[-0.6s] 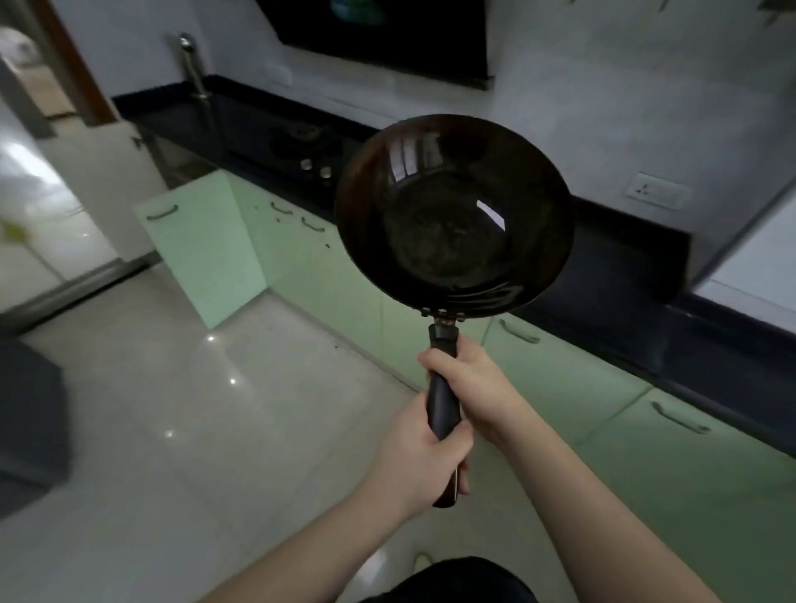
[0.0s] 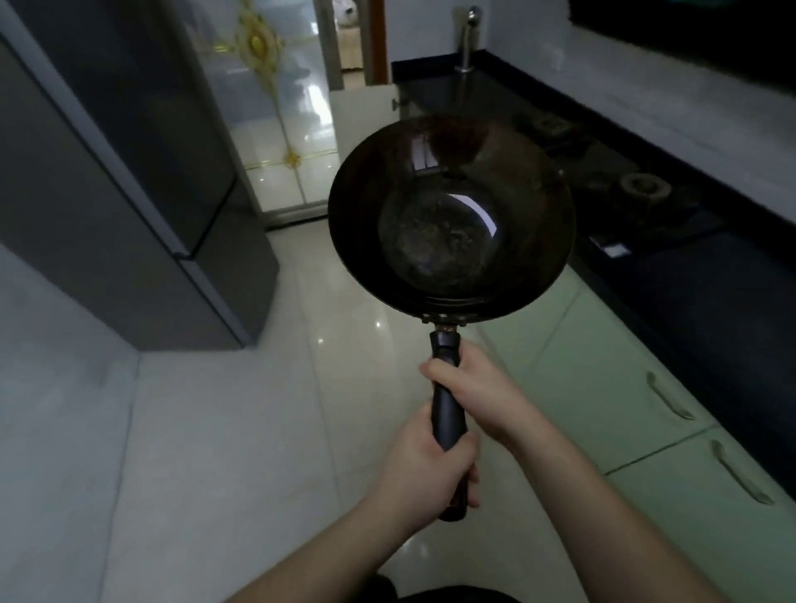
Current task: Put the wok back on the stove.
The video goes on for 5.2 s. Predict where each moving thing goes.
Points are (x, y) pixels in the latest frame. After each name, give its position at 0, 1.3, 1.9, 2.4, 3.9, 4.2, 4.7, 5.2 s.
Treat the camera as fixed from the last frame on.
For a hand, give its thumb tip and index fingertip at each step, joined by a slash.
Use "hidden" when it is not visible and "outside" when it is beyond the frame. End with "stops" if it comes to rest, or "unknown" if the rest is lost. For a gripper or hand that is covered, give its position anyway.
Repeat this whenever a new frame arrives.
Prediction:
dark wok with black handle: (451, 224) (225, 133) (280, 90) (256, 70) (361, 36) (377, 33) (428, 46) (459, 51)
left hand: (467, 436)/(464, 426) (265, 231)/(264, 229) (291, 164)/(288, 162) (261, 128)/(261, 126) (335, 73)/(332, 74) (345, 71)/(343, 71) (386, 77)/(386, 75) (421, 78)/(420, 78)
right hand: (421, 368)/(434, 364) (240, 215)/(246, 217) (276, 156)/(281, 157) (251, 122)/(256, 126) (342, 73)/(343, 74) (355, 66)/(355, 69) (402, 74)/(402, 77) (432, 74)/(430, 74)

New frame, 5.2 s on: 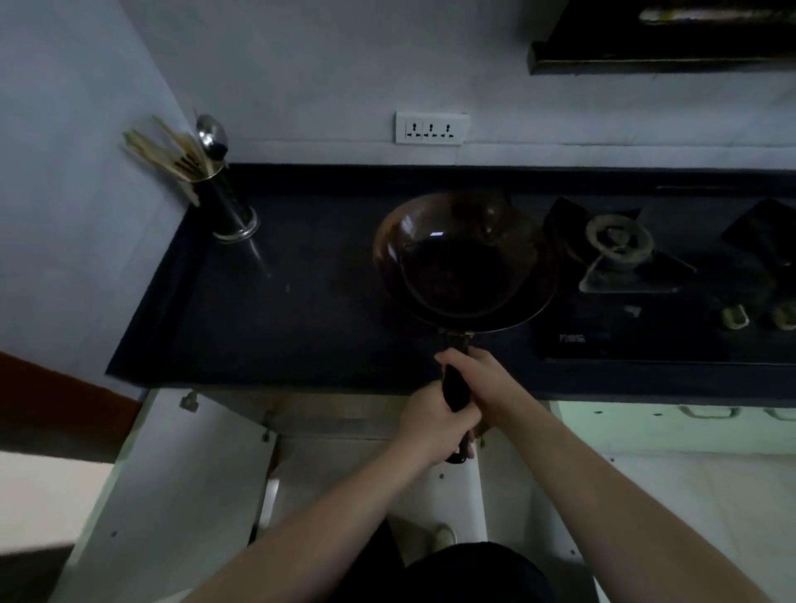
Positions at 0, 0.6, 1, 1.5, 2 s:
dark wok with black handle: (465, 266) (452, 216) (467, 205) (482, 194) (486, 195)
left hand: (474, 405)/(472, 406) (447, 335)/(445, 335) (475, 320)/(473, 318) (510, 307)/(509, 303) (515, 308)/(512, 305)
right hand: (436, 356)/(443, 364) (424, 294)/(425, 302) (443, 284)/(444, 292) (471, 278)/(473, 282) (473, 274)/(473, 282)

